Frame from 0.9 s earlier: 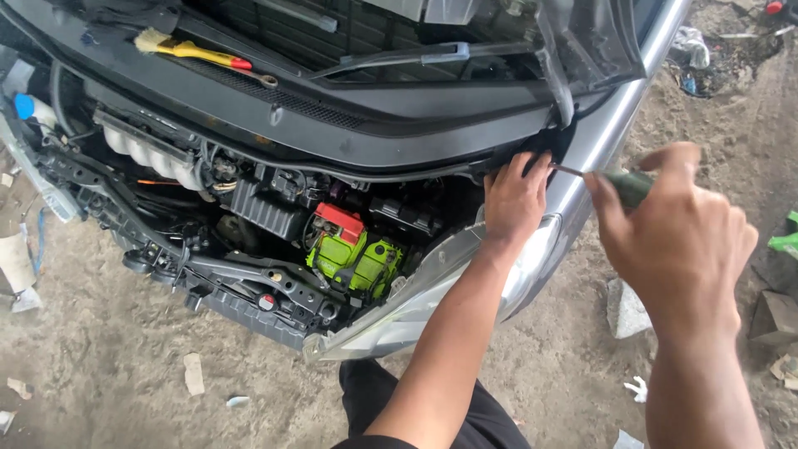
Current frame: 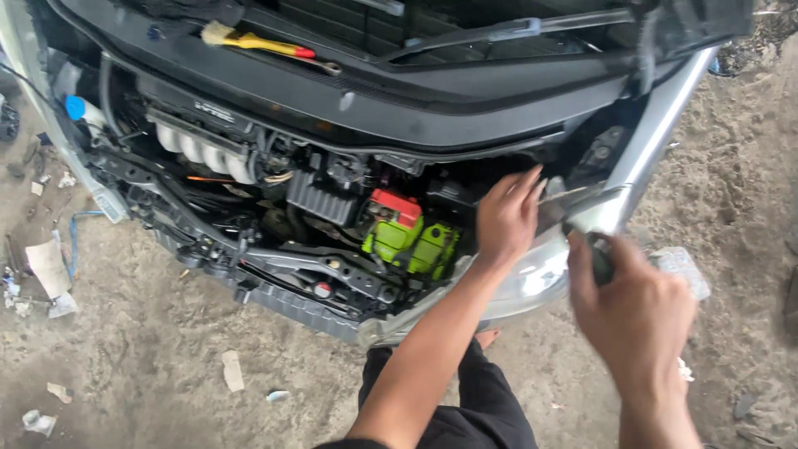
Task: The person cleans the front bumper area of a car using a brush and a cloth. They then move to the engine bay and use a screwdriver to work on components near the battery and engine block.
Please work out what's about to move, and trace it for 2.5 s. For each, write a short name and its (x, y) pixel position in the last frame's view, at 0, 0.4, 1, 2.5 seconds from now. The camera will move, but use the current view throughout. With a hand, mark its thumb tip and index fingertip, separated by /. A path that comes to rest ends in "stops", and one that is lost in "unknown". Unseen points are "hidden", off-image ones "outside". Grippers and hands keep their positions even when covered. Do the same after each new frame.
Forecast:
green-handled screwdriver: (597, 254) (368, 294) (323, 318) (145, 258)
left hand: (537, 187)/(540, 169) (362, 266)/(365, 256) (337, 288)/(340, 278) (193, 247)/(188, 235)
right hand: (573, 244)/(589, 262) (359, 306)/(379, 294) (315, 333)/(336, 316) (133, 263)/(160, 256)

